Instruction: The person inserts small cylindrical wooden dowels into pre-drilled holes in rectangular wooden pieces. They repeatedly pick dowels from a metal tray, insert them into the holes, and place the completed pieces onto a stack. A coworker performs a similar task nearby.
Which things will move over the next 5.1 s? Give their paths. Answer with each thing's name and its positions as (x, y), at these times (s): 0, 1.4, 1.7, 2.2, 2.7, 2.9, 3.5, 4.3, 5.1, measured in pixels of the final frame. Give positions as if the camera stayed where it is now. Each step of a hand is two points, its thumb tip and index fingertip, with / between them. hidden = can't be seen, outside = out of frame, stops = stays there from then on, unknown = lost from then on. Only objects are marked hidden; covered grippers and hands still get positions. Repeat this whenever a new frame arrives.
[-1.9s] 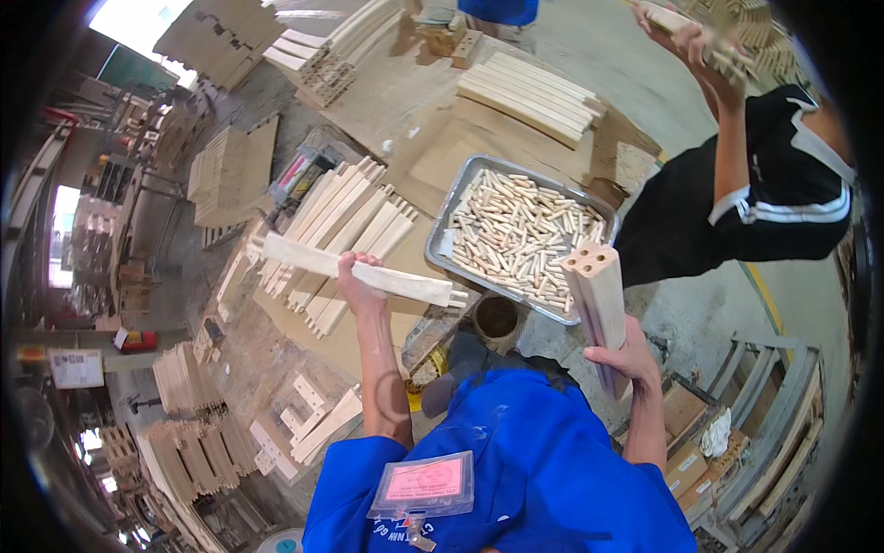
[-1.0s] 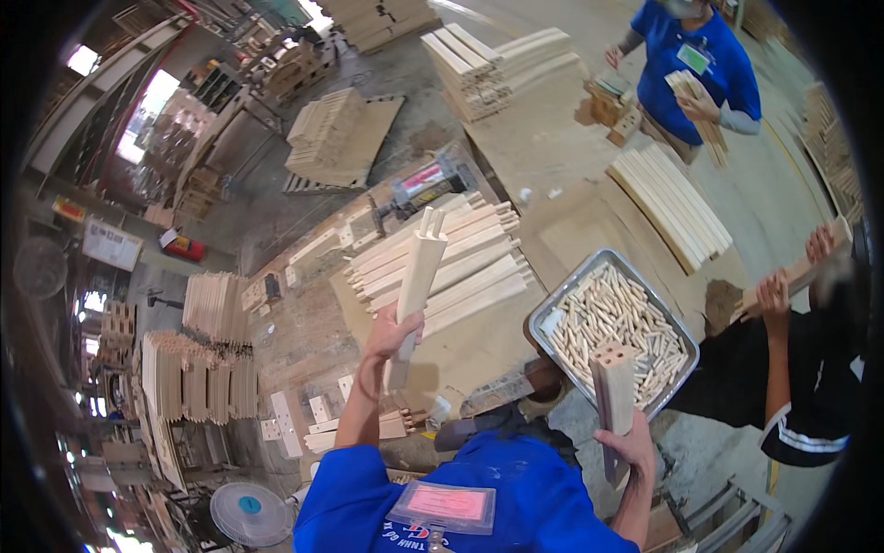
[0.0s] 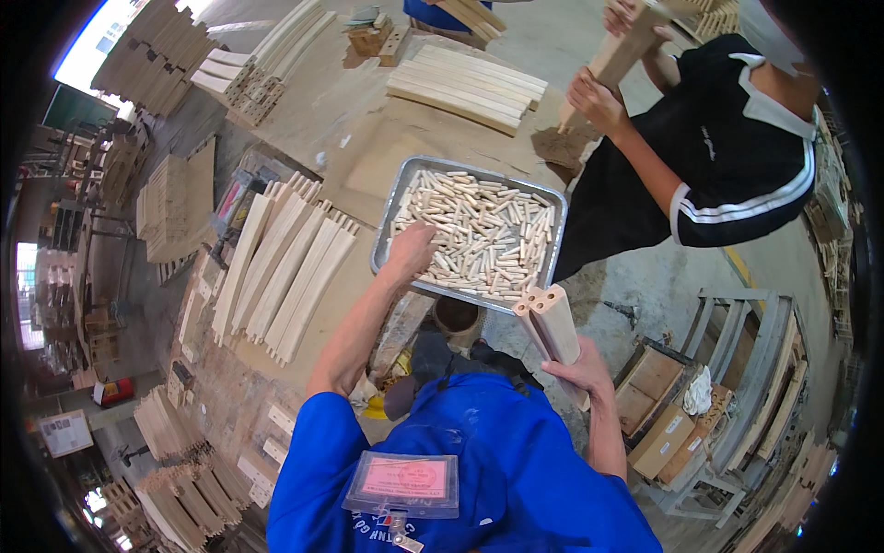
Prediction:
curved drilled wooden piece: (547, 343) (513, 324) (513, 323) (529, 342) (556, 324) (561, 319) (542, 303) (553, 312) (531, 338)
curved drilled wooden piece: (562, 337) (525, 323) (525, 322) (536, 340) (575, 322) (580, 316) (560, 299) (567, 308) (540, 331)
left hand: (436, 241)/(432, 238) (473, 298)/(473, 295) (476, 284)/(477, 285) (486, 300)/(488, 303) (459, 241)/(460, 240) (455, 248)/(455, 243) (495, 263)/(498, 261) (457, 258)/(453, 257) (502, 303)/(503, 296)
right hand: (545, 366)/(548, 338) (523, 349)/(520, 310) (521, 347)/(523, 310) (533, 356)/(538, 324) (549, 348)/(558, 328) (550, 342)/(560, 325) (535, 333)/(543, 298) (547, 334)/(558, 312) (536, 357)/(536, 321)

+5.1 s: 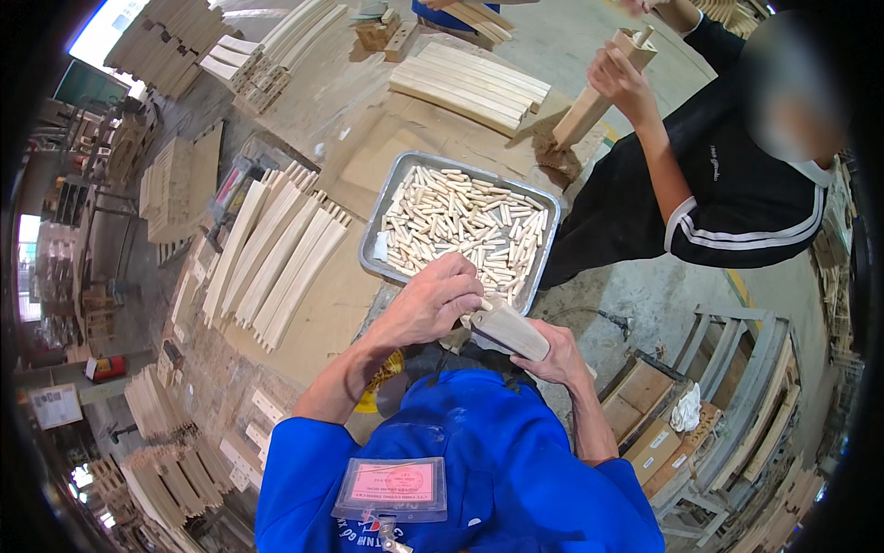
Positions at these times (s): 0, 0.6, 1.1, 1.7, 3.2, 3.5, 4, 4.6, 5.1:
curved drilled wooden piece: (511, 340) (492, 337) (519, 315) (508, 325) (248, 412) (314, 376) (503, 324) (525, 322) (505, 321)
curved drilled wooden piece: (521, 333) (503, 330) (530, 312) (518, 321) (239, 391) (312, 360) (538, 312) (540, 320) (521, 320)
small wooden dowel: hidden hidden hidden hidden hidden hidden hidden (462, 266) (470, 297)
left hand: (479, 303)/(480, 295) (452, 263)/(454, 265) (457, 238)/(455, 237) (463, 290)/(462, 290) (262, 357)/(212, 333) (365, 328)/(306, 301) (476, 338)/(479, 308) (457, 273)/(462, 264) (463, 301)/(470, 291)
right hand: (515, 360)/(518, 324) (506, 364)/(508, 329) (520, 344)/(532, 307) (509, 341)/(522, 304) (396, 251)/(384, 274) (505, 265)/(487, 256) (468, 360)/(470, 303) (517, 344)/(532, 312) (505, 346)/(513, 309)

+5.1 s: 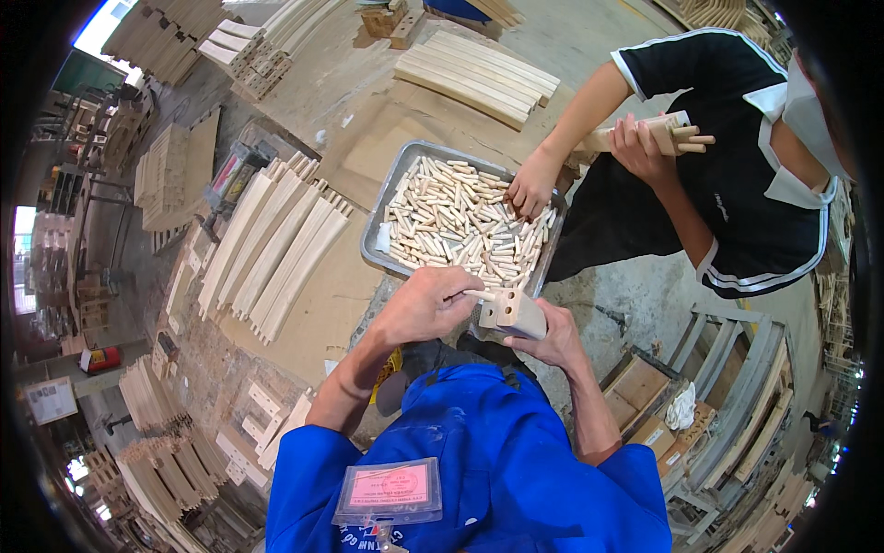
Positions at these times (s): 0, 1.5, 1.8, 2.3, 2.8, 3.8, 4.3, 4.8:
curved drilled wooden piece: (510, 318) (525, 315) (517, 318) (509, 311) (518, 297) (511, 333) (521, 331) (522, 325)
curved drilled wooden piece: (526, 317) (540, 314) (529, 317) (521, 310) (528, 294) (519, 328) (526, 326) (528, 317)
small wooden dowel: hidden (489, 292) (489, 294) (468, 280) hidden hidden hidden hidden
left hand: (470, 298)/(478, 288) (486, 302)/(488, 295) (493, 304)/(496, 304) (477, 286)/(477, 286) (465, 244)/(469, 243) (473, 310)/(474, 301) (468, 303)/(477, 297) (460, 222)/(457, 220)
right hand: (509, 343)/(518, 305) (519, 335)/(534, 306) (512, 336)/(528, 305) (506, 325)/(523, 297) (510, 309)/(532, 282) (503, 343)/(511, 314) (508, 343)/(514, 313) (514, 339)/(527, 308)

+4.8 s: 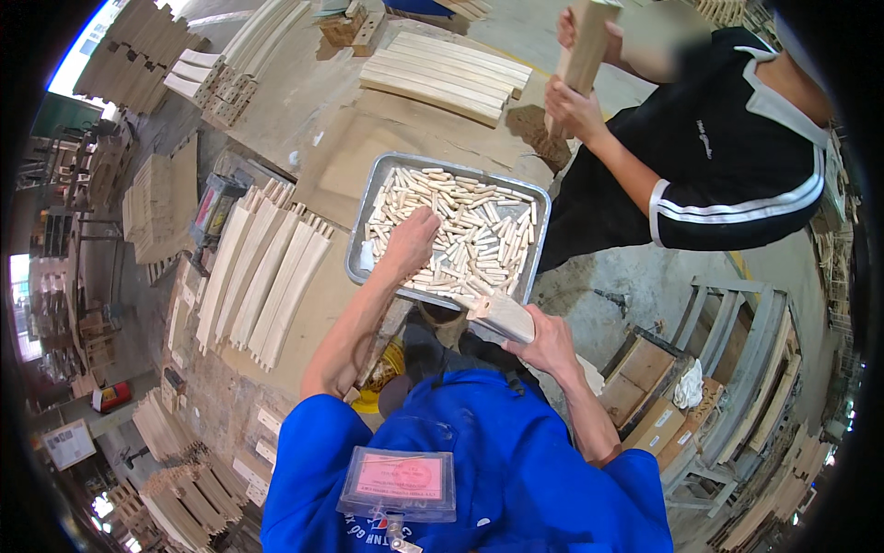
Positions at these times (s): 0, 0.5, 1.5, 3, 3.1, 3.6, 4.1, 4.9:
curved drilled wooden piece: (514, 330) (512, 324) (477, 331) (331, 350) (286, 410) (332, 333) (312, 329) (326, 352)
curved drilled wooden piece: (519, 322) (524, 318) (482, 327) (337, 341) (283, 391) (343, 320) (324, 317) (369, 291)
left hand: (442, 231)/(439, 229) (430, 243)/(432, 236) (425, 333)/(426, 327) (354, 356)/(305, 341) (333, 371)/(264, 356) (366, 324)/(328, 316) (357, 322)/(330, 307) (336, 345)/(327, 341)
right hand: (507, 346)/(518, 313) (509, 347)/(524, 313) (471, 351)/(478, 315) (504, 308)/(480, 323) (522, 303)/(500, 315) (517, 292)/(492, 298) (313, 370)/(300, 298) (334, 327)/(344, 310)

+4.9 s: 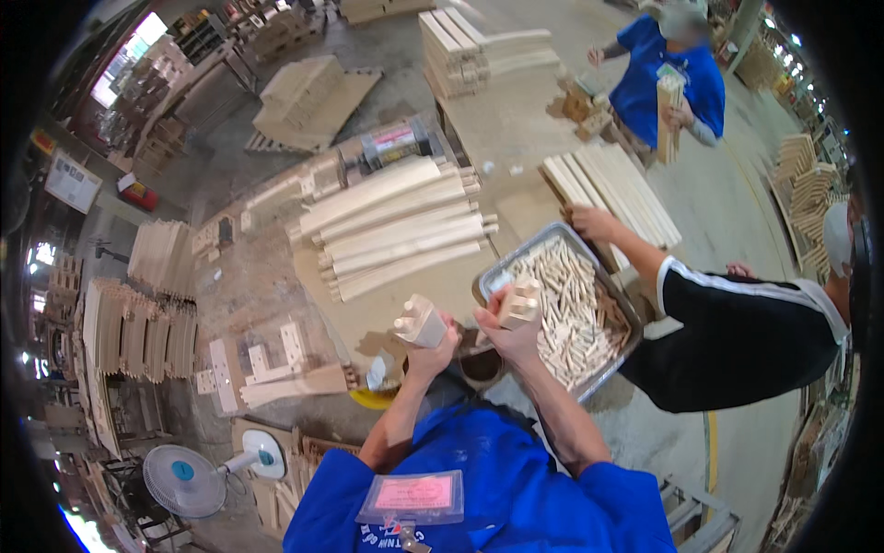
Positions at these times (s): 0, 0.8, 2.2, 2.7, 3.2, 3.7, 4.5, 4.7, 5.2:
curved drilled wooden piece: (424, 325) (396, 209) (396, 209) (396, 209) (396, 209) (396, 209) hidden hidden hidden
curved drilled wooden piece: (519, 307) (430, 228) (430, 228) (430, 228) (430, 228) (430, 228) hidden hidden hidden
pair of drilled wooden pieces: hidden hidden (671, 394) (605, 414) (582, 411) (573, 402) (570, 414) (567, 410) (572, 401)
left hand: (451, 326)/(445, 318) (416, 265)/(403, 224) (545, 283)/(541, 283) (554, 289)/(554, 286) (550, 278)/(549, 275) (556, 278)/(550, 282) (559, 381)/(561, 377) (548, 381)/(554, 377) (560, 334)/(570, 313)
right hand: (476, 312)/(493, 306) (518, 210)/(554, 195) (640, 419)/(652, 372) (579, 426)/(592, 397) (559, 426)/(573, 394) (552, 416)/(568, 382) (555, 436)/(577, 392) (552, 435)/(573, 394) (555, 425)/(571, 387)

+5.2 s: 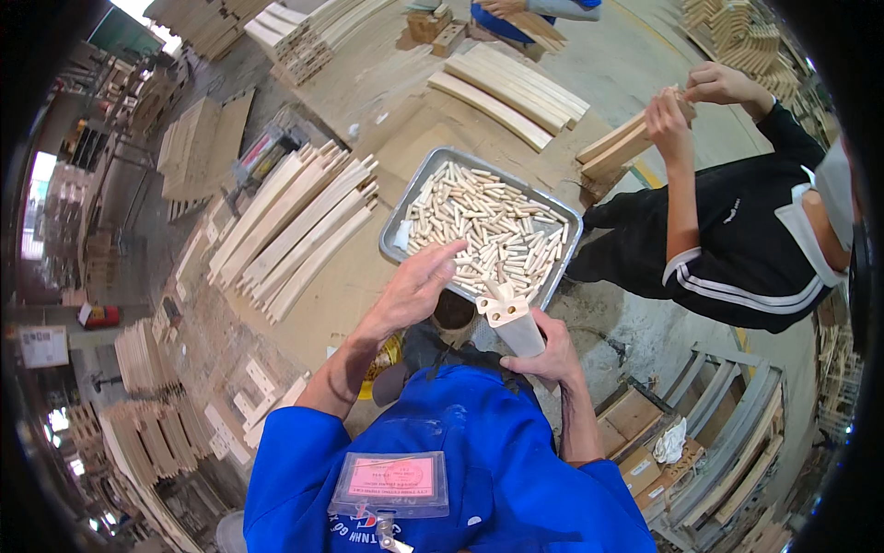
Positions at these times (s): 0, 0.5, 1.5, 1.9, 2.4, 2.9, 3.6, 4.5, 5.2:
pair of drilled wooden pieces: (517, 329) (515, 343) (533, 333) (520, 322) (515, 329) (527, 328) (533, 328) (512, 340) (384, 279)
small wooden dowel: hidden hidden (462, 256) (481, 297) (484, 305) hidden hidden hidden hidden
left hand: (457, 268)/(463, 239) (476, 326)/(469, 313) (458, 256)/(463, 254) (476, 295)/(480, 293) (476, 298)/(480, 299) (456, 226)/(451, 228) (470, 229)/(474, 221) (472, 326)/(472, 319) (356, 340)/(294, 287)
right hand: (506, 362)/(511, 313) (511, 376)/(512, 321) (515, 356)/(532, 314) (507, 348)/(526, 299) (505, 353)/(526, 311) (508, 351)/(534, 310) (515, 353)/(541, 311) (507, 369)/(522, 321) (431, 258)/(383, 223)

